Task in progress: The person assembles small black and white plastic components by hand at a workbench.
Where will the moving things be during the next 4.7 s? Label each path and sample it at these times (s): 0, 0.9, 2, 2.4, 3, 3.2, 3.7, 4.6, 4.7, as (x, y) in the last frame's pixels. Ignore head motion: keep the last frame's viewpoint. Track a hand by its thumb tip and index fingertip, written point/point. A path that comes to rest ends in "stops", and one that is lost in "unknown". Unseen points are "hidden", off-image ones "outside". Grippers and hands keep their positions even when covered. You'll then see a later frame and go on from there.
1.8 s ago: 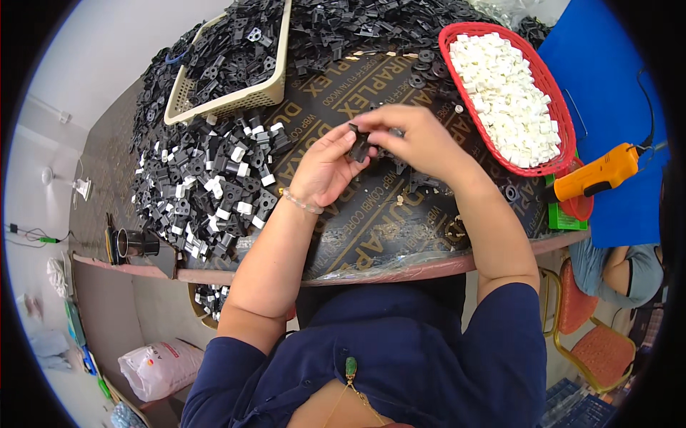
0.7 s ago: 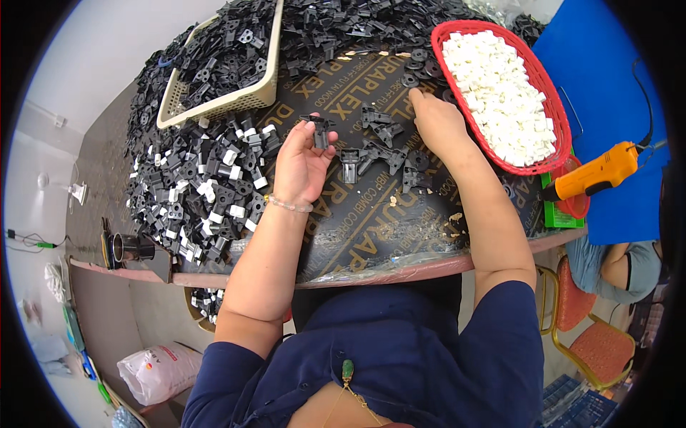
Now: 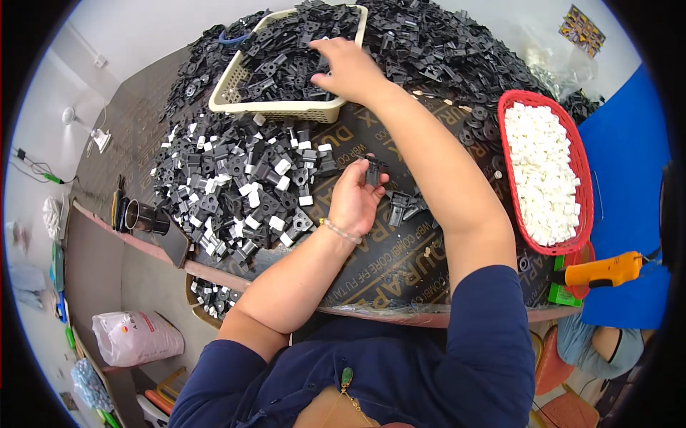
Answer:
black plastic bracket: (374, 171) hidden (369, 164) (375, 167) (377, 163) (370, 165) (393, 177) (410, 190) (409, 190)
handful of black plastic parts: (305, 71) (293, 73) (457, 105) (452, 189) (449, 206) (449, 206) hidden hidden hidden
left hand: (363, 162)/(371, 159) (366, 166)/(378, 157) (358, 154)/(367, 151) (364, 156)/(374, 151) (365, 154)/(375, 148) (363, 156)/(372, 148) (387, 168)/(399, 158) (408, 187)/(414, 172) (407, 187)/(414, 172)
right hand: (319, 79)/(314, 48) (283, 112)/(287, 83) (452, 95)/(444, 69) (462, 199)/(459, 169) (463, 129)/(461, 124) (449, 135)/(447, 133) (422, 201)/(423, 188) (422, 207)/(427, 173) (422, 206)/(427, 173)

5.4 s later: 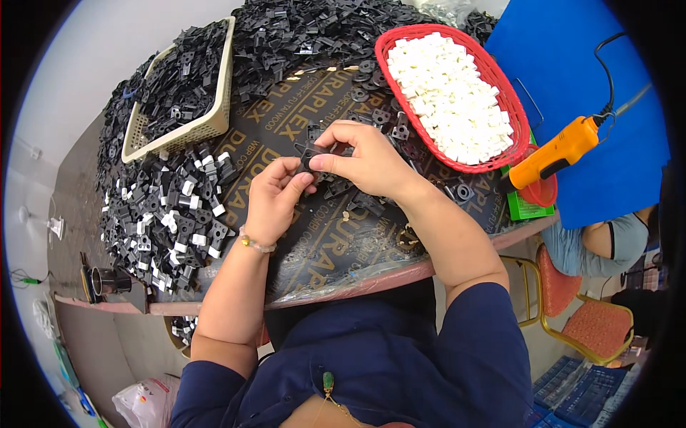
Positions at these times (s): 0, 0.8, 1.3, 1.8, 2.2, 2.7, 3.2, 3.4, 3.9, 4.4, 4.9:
black plastic bracket: (307, 164) (284, 161) (282, 159) (282, 157) (224, 163) hidden hidden hidden hidden hidden hidden
black plastic plate with holes: (311, 158) (278, 156) (276, 158) (276, 155) (222, 157) hidden hidden hidden hidden hidden hidden
white plastic cap: hidden (358, 122) (309, 158) (306, 165) (232, 185) hidden hidden hidden hidden hidden hidden
black plastic bracket with holes: hidden hidden hidden hidden hidden (172, 75) (262, 118) (272, 137) (280, 140) (277, 159) (285, 150)
left hand: (309, 175)/(310, 165) (291, 164)/(278, 140) (292, 162)/(273, 140) (292, 166)/(281, 126) (238, 148)/(265, 133) (227, 153)/(255, 136) (232, 151)/(249, 141) (257, 145)/(264, 137) (278, 162)/(281, 140) (273, 166)/(270, 148) (276, 153)/(272, 142)
right hand: (317, 163)/(320, 151) (362, 122)/(353, 111) (311, 161)/(308, 148) (305, 177)/(299, 142) (223, 204)/(218, 145) (176, 88)/(176, 72) (269, 119)/(263, 115) (284, 134)/(277, 126) (333, 199)/(327, 182) (406, 115)/(406, 104) (445, 101)/(444, 92)

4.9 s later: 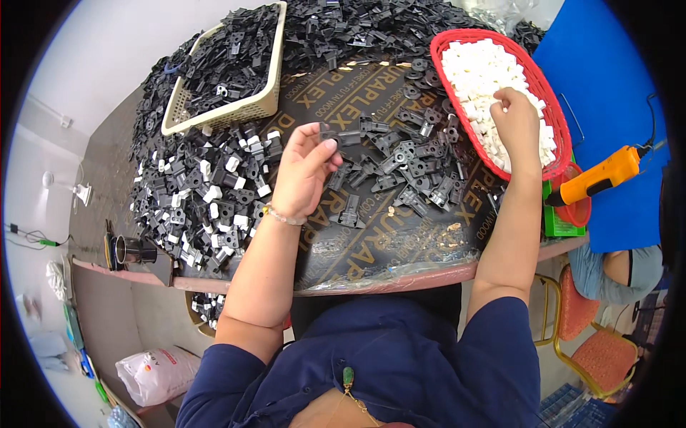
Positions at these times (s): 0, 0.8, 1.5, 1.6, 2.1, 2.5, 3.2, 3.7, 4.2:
black plastic bracket with holes: (339, 137) (341, 142) (273, 134) (228, 129) hidden hidden hidden hidden hidden
white plastic cap: hidden (369, 143) (274, 160) (235, 148) hidden hidden hidden hidden hidden
black plastic bracket: hidden hidden hidden hidden (340, 161) (329, 148) (351, 139) (357, 154) (358, 159)
black plastic plate with holes: hidden hidden hidden hidden hidden hidden (385, 155) (368, 151) (366, 157)
left hand: (329, 139)/(326, 128) (335, 145)/(329, 127) (282, 133)/(309, 122) (284, 131)/(308, 119) (347, 160)/(338, 131) (337, 161)/(327, 136) (349, 152)/(343, 117) (350, 152)/(353, 135) (355, 155)/(357, 137)
right hand: (496, 108)/(496, 100) (365, 146)/(366, 134) (274, 175)/(270, 122) (229, 166)/(222, 105) (376, 124)/(371, 108) (410, 145)/(408, 138) (385, 164)/(384, 140) (380, 156)/(373, 128) (376, 162)/(369, 136)

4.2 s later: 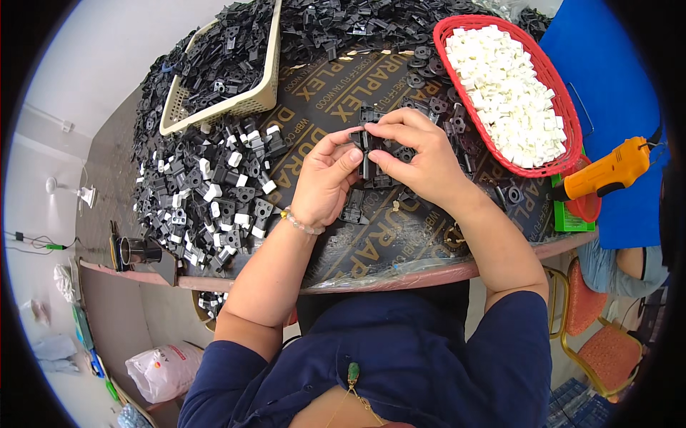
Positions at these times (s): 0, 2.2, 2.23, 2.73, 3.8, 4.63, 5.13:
black plastic bracket: (360, 153) (344, 145) (344, 146) (354, 158) hidden hidden hidden
black plastic plate with holes: (369, 151) (336, 145) (336, 146) (348, 152) hidden hidden hidden
white plastic cap: hidden (373, 143) (373, 144) (373, 179) hidden hidden hidden
black plastic bracket: hidden hidden hidden hidden hidden (323, 130) (338, 134)
left hand: (356, 150)/(359, 131) (358, 152)/(335, 127) (359, 152)/(335, 126) (335, 149)/(338, 107) (298, 123)/(313, 115) (320, 128)/(321, 120) (331, 132)/(336, 116)
right hand: (379, 156)/(371, 129) (372, 150)/(367, 135) (371, 152)/(367, 136) (368, 196)/(345, 123) (365, 116)/(359, 93) (429, 121)/(421, 103) (413, 116)/(405, 100)

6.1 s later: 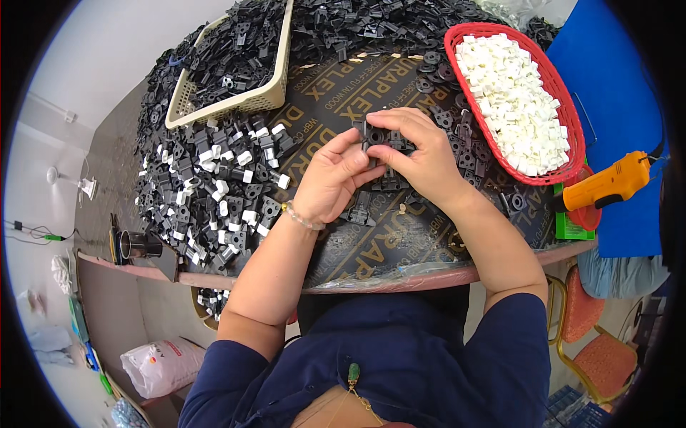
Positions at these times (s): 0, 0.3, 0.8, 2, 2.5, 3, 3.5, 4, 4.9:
black plastic bracket: (363, 141) (373, 150) (361, 139) (345, 140) (249, 141) hidden hidden hidden hidden
black plastic plate with holes: (375, 136) (379, 145) (363, 133) (337, 139) (248, 133) hidden hidden hidden hidden
white plastic cap: hidden hidden hidden (374, 152) (254, 163) hidden hidden hidden hidden
small bunch of black plastic parts: hidden hidden hidden hidden hidden hidden (377, 45) (361, 109) hidden
left hand: (363, 150)/(367, 131) (372, 162)/(374, 146) (357, 149)/(357, 138) (360, 153)/(339, 116) (293, 129)/(323, 114) (286, 128)/(313, 119) (292, 127)/(319, 120) (318, 125)/(319, 114) (323, 125)/(324, 122)
right hand: (377, 152)/(372, 120) (385, 145)/(385, 130) (506, 102)/(514, 101) (371, 161)/(370, 137) (253, 183)/(241, 123) (253, 92)/(247, 64) (371, 64)/(361, 40) (374, 119)/(362, 99) (385, 126)/(366, 109)

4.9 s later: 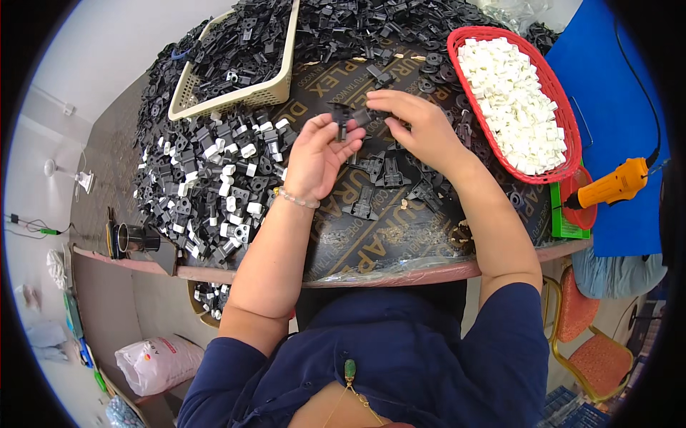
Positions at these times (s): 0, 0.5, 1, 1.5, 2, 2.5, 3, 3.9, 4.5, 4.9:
black plastic bracket: (342, 122) (358, 130) (364, 130) (363, 129) (352, 134) (340, 125) (345, 124) hidden hidden hidden
black plastic plate with holes: (376, 116) (368, 123) (368, 125) (365, 124) (343, 127) (331, 124) (338, 122) hidden hidden hidden
black plastic bracket: hidden hidden hidden hidden hidden hidden hidden hidden (365, 134) (344, 129)
left hand: (329, 119)/(331, 116) (349, 130)/(353, 119) (364, 143)/(363, 121) (362, 143)/(361, 133) (358, 142)/(343, 111) (347, 131)/(330, 104) (355, 133)/(341, 104) (295, 116)/(320, 106) (351, 138)/(361, 118) (340, 128)/(341, 110)
right hand: (391, 122)/(374, 105) (379, 128)/(375, 105) (376, 130)/(373, 107) (422, 106)/(426, 97) (515, 102)/(517, 96) (374, 128)/(368, 118) (367, 143)/(363, 113) (235, 85)/(239, 64) (378, 127)/(373, 112) (419, 132)/(406, 113)

